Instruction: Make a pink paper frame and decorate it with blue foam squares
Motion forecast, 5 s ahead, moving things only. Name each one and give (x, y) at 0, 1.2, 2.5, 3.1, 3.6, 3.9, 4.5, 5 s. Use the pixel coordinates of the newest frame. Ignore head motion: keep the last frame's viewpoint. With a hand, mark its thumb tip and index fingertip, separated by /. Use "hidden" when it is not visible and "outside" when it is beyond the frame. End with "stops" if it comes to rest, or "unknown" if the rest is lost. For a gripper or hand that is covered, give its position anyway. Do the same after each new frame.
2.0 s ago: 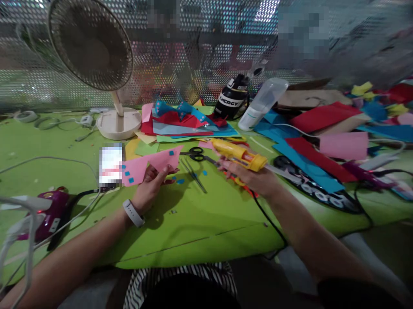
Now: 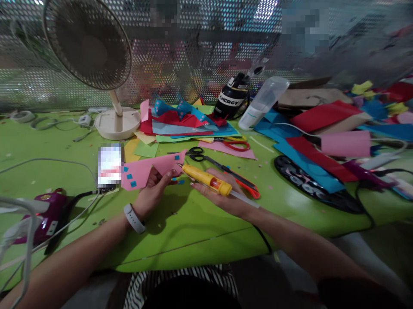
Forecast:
pink paper strip with blue squares: (153, 167) (152, 167) (147, 165) (146, 164) (145, 164) (145, 164) (147, 163) (150, 163)
yellow hot glue gun: (208, 179) (208, 179) (237, 172) stops
metal tweezers: (195, 176) (195, 176) (195, 176) (195, 176) (183, 172) (199, 157) (211, 157) (219, 169)
left hand: (175, 171)/(176, 169) (175, 172)/(174, 168) (168, 166)/(167, 163) stops
right hand: (194, 189)/(207, 188) (195, 188)/(211, 189) (207, 183)/(195, 179) (200, 181)/(191, 179) (188, 192)/(191, 198) (196, 159)/(192, 159) (197, 161)/(195, 162) (206, 172)/(201, 172)

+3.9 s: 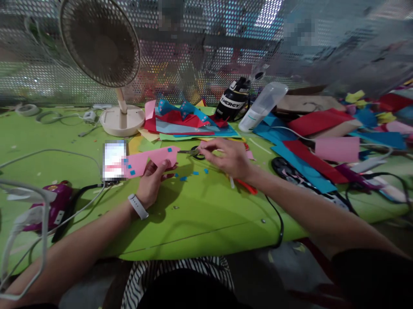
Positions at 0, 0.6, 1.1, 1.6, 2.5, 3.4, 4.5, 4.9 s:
pink paper strip with blue squares: (150, 159) (152, 158) (155, 159) (155, 158) (160, 163) (160, 162) (163, 165) (163, 164)
metal tweezers: (203, 154) (212, 155) (218, 167) (222, 166) (222, 172) (226, 168) (225, 171) (224, 172)
small blue foam square: (196, 173) (196, 173) (196, 173) (196, 173) (184, 172) (185, 169) (186, 171) (184, 172)
left hand: (169, 162)/(168, 161) (169, 161)/(167, 159) (171, 162)/(170, 160) (172, 162)/(170, 160) (182, 171)/(174, 166) (184, 171)/(178, 169) (188, 175)/(185, 173) (187, 173)/(184, 173)
right hand: (200, 156)/(195, 156) (200, 158)/(197, 159) (208, 169)/(203, 169) (210, 166)/(205, 167) (209, 169)/(204, 170) (214, 167)/(214, 164) (211, 168)/(215, 169) (209, 170)/(212, 171)

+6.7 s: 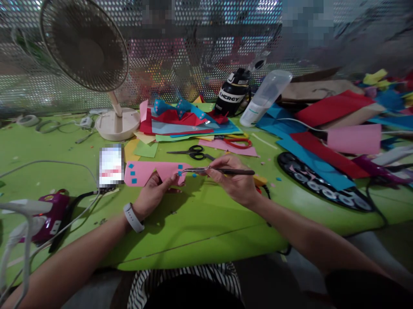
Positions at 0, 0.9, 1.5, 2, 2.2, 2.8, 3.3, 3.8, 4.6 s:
yellow hot glue gun: (259, 181) (259, 181) (259, 181) (259, 181) (259, 181) (234, 170) (235, 168) (217, 163) (206, 181)
metal tweezers: (220, 172) (221, 165) (220, 166) (222, 167) (232, 183) (206, 217) stops
small blue foam square: (179, 173) (179, 171) (180, 172) (180, 172) (173, 168) (174, 168) (176, 168) (172, 164) (175, 163)
left hand: (179, 175)/(181, 176) (176, 175)/(177, 173) (178, 176)/(179, 175) (177, 176)/(178, 174) (174, 174)/(173, 169) (173, 173)/(171, 169) (173, 172)/(172, 171) (169, 169)/(169, 171) (169, 171)/(170, 167)
right hand: (206, 172)/(210, 168) (211, 164)/(215, 162) (209, 166)/(214, 164) (212, 168)/(216, 164) (211, 185)/(208, 181) (239, 183)/(233, 167) (238, 175)/(238, 165) (212, 178)/(211, 174) (199, 192)/(206, 191)

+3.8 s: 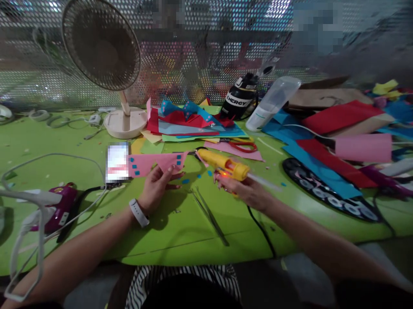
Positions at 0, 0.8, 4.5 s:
yellow hot glue gun: (224, 164) (213, 181) hidden
right hand: (218, 178)/(217, 175) (205, 191)/(212, 191) unknown

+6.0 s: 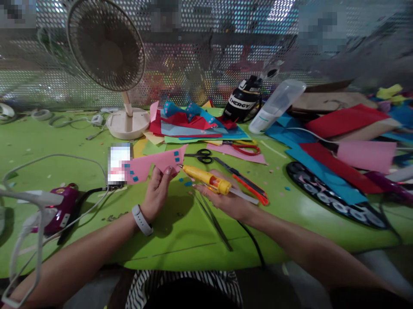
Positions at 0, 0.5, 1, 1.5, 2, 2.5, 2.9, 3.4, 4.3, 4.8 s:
pink paper strip with blue squares: (154, 164) (154, 162) (158, 161) (159, 161) (159, 163) (160, 162) (160, 162) (161, 163) (164, 164) (167, 165)
yellow hot glue gun: (208, 179) (226, 172) (258, 175) (264, 182) stops
metal tweezers: (215, 221) (215, 221) (215, 221) (215, 221) (232, 210) (240, 188) (231, 172) (231, 173) (234, 181) (225, 186)
small blue foam square: (177, 160) (176, 160) (181, 163) (181, 162) (181, 164) (182, 163) (183, 164) (183, 164) (187, 167) (190, 171)
small blue foam square: hidden (203, 178) (203, 178) (203, 178) (203, 178) (203, 178) (203, 178) (203, 178) (191, 182) (190, 177)
left hand: (172, 169)/(173, 167) (170, 169)/(173, 168) (175, 167)/(175, 164) (175, 167)/(176, 165) (177, 168)/(177, 166) (176, 168)/(177, 165) (177, 168)/(178, 165) (178, 168)/(179, 164) (185, 172)/(183, 171) (187, 175)/(185, 174)
right hand: (196, 187)/(208, 189) (209, 178)/(218, 178) (248, 179)/(255, 172) (222, 233)/(222, 214) (235, 214)/(220, 206) (222, 189)/(222, 195) (216, 172)/(212, 173) (217, 174)/(211, 177) (219, 182)/(210, 179) (206, 184)/(197, 183)

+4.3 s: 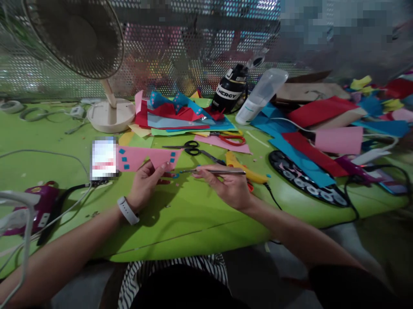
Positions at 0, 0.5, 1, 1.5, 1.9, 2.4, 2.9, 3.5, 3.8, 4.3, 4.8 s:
metal tweezers: (213, 172) (204, 177) (202, 180) (203, 176) (206, 162) (208, 163) (207, 162) (207, 161) (210, 158) stops
left hand: (169, 165)/(168, 165) (171, 168)/(171, 168) (174, 172)/(171, 167) (173, 172)/(169, 168) (173, 172)/(169, 166) (173, 172)/(170, 166) (174, 172)/(171, 166) (174, 172)/(171, 167) (173, 172)/(171, 167) (174, 172)/(172, 168) (176, 174)/(172, 168)
right hand: (201, 173)/(193, 171) (189, 176)/(181, 175) (189, 181)/(179, 176) (191, 177)/(183, 172) (194, 164)/(190, 163) (197, 163)/(191, 163) (196, 163)/(190, 163) (197, 161)/(192, 165) (201, 157)/(196, 161) stops

